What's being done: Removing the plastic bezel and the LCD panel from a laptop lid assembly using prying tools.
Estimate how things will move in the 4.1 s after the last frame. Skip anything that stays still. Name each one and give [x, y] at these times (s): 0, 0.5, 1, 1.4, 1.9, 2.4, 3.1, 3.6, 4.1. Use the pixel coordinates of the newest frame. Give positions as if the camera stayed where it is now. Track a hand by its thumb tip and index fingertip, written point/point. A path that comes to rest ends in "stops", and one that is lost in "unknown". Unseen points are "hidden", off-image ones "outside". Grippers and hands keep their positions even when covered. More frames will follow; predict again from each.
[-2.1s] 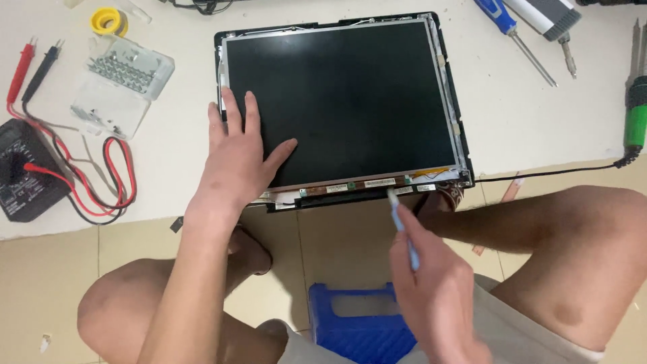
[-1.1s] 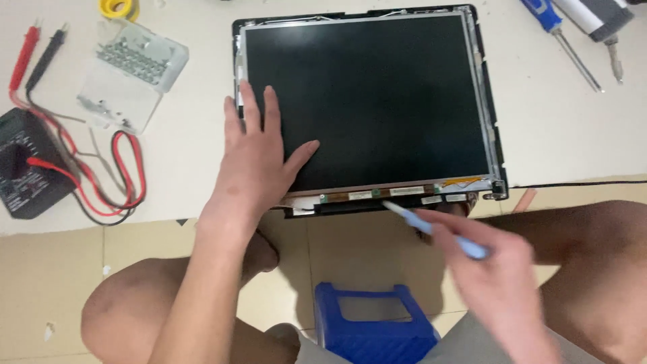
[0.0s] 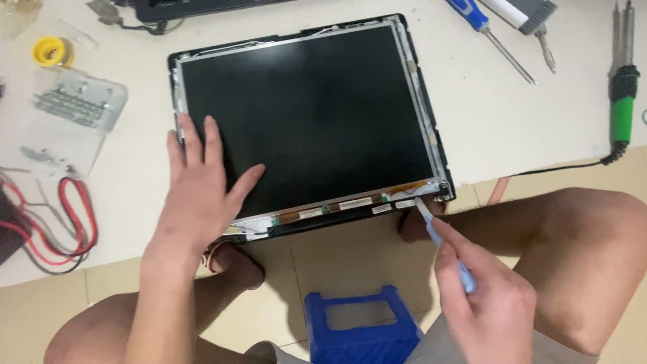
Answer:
light blue handled brush tool: [445, 246] [341, 260] [322, 270] [349, 264] [412, 241] [387, 257] [383, 254] [382, 258] [340, 254]
right hand: [452, 251]/[436, 225] [341, 260]/[334, 239] [317, 274]/[315, 243] [347, 268]/[341, 231] [411, 240]/[407, 226] [386, 259]/[379, 238] [386, 264]/[386, 247] [385, 267]/[368, 253] [336, 271]/[331, 234]

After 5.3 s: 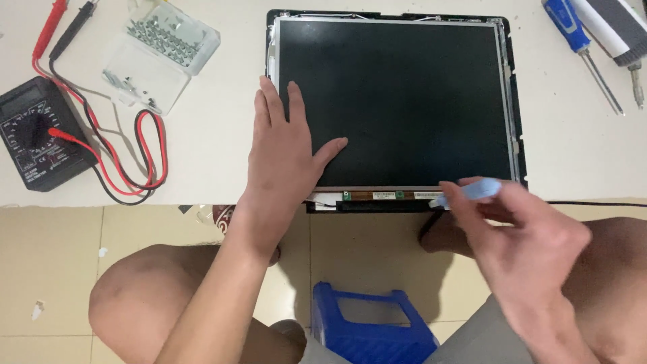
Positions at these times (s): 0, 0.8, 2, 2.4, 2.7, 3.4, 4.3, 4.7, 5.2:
light blue handled brush tool: [465, 194] [451, 215] [384, 212] [459, 224] [457, 216] [389, 210] [340, 238] [358, 227] [380, 220]
left hand: [345, 138]/[293, 84] [344, 141]/[291, 84] [343, 139]/[290, 85] [342, 140]/[289, 84] [344, 140]/[291, 84] [305, 150]/[299, 155] [330, 172]/[319, 173] [328, 169]/[319, 153] [311, 125]/[301, 83]
right hand: [445, 190]/[465, 182] [439, 207]/[443, 206] [363, 212]/[373, 204] [455, 219]/[454, 215] [448, 205]/[452, 209] [381, 225]/[371, 201] [327, 250]/[331, 235] [354, 232]/[353, 218] [378, 220]/[376, 208]

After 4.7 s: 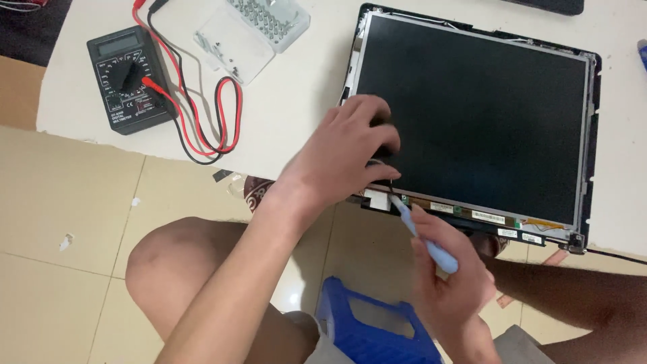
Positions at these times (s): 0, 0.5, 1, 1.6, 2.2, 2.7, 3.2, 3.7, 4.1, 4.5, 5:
light blue handled brush tool: [423, 235] [447, 232] [441, 229] [429, 210] [395, 198] [451, 206] [437, 205] [440, 234] [445, 218] [399, 202] [518, 189]
left hand: [396, 171]/[390, 153] [407, 126]/[402, 83] [360, 108]/[342, 88] [363, 106]/[335, 100] [364, 107]/[334, 101] [380, 130]/[335, 101] [381, 130]/[336, 103] [382, 129]/[338, 102] [381, 128]/[338, 103] [383, 128]/[338, 103] [346, 86]/[314, 106]
right hand: [418, 239]/[417, 225] [447, 232]/[445, 220] [433, 234]/[432, 218] [432, 218]/[425, 203] [399, 207]/[387, 196] [468, 213]/[450, 205] [450, 211]/[427, 200] [449, 242]/[439, 233] [453, 213]/[441, 207] [401, 213]/[390, 197] [514, 196]/[505, 189]

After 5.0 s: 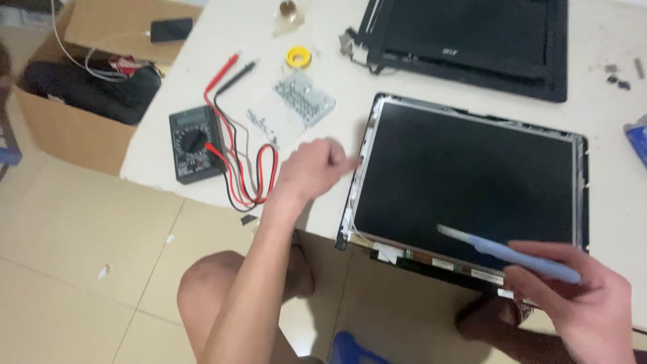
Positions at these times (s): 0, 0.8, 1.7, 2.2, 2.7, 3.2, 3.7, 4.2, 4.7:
light blue handled brush tool: [508, 255] [398, 121] [383, 121] [361, 167] [377, 146] [351, 176] [362, 208] [359, 241] [373, 266]
left hand: [359, 159]/[332, 174] [356, 174]/[350, 171] [356, 173]/[351, 173] [345, 171]/[344, 176] [350, 190]/[345, 181] [344, 204]/[348, 182] [343, 224]/[344, 179] [329, 233]/[342, 182] [343, 218]/[338, 185]
right hand: [505, 261]/[497, 254] [396, 127]/[398, 112] [372, 130]/[374, 119] [351, 170]/[369, 169] [360, 151]/[369, 154] [340, 170]/[359, 183] [347, 204]/[362, 209] [351, 247]/[361, 246] [368, 272]/[370, 268]

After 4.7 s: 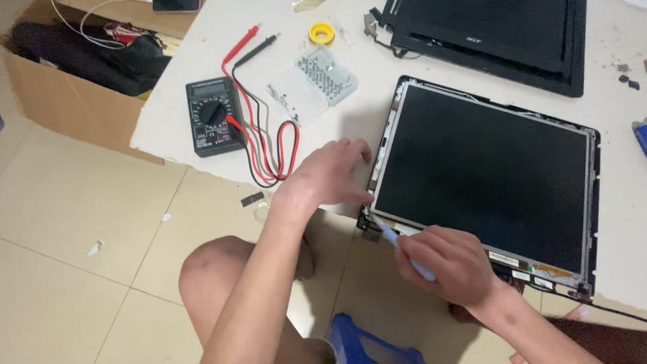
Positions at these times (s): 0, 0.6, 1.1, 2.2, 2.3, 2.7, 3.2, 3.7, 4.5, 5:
light blue handled brush tool: [402, 248] [463, 270] [447, 267] [465, 276] [460, 278] [583, 221] [638, 226] [643, 122] outside outside
left hand: [370, 201]/[366, 167] [383, 226]/[372, 168] [384, 223]/[375, 164] [379, 217]/[375, 172] [390, 220]/[376, 172] [406, 148]/[390, 146] [422, 136]/[400, 114] [430, 97]/[411, 97] [397, 107]/[380, 108] [394, 105]/[377, 110]
right hand: [398, 254]/[400, 249] [462, 267]/[460, 265] [442, 268]/[441, 260] [467, 281]/[459, 275] [457, 281]/[455, 275] [577, 237]/[583, 218] [636, 243]/[646, 241] outside/[639, 134] outside outside

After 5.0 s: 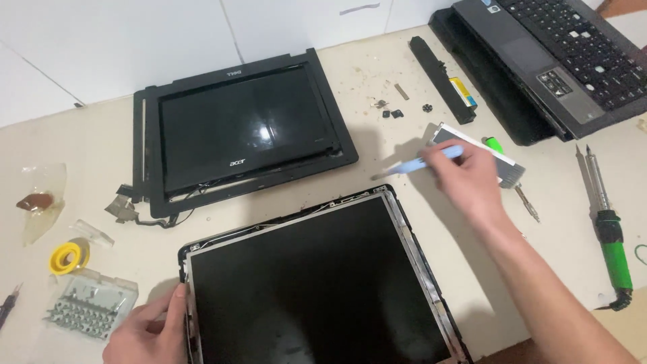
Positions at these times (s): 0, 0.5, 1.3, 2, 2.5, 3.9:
light blue handled brush tool: [418, 164] [426, 169] [408, 177] [438, 169] [423, 174] [335, 198]
right hand: [422, 151]/[420, 158] [434, 159]/[426, 165] [417, 168]/[412, 172] [445, 156]/[442, 167] [425, 162]/[424, 169] [342, 184]/[340, 194]

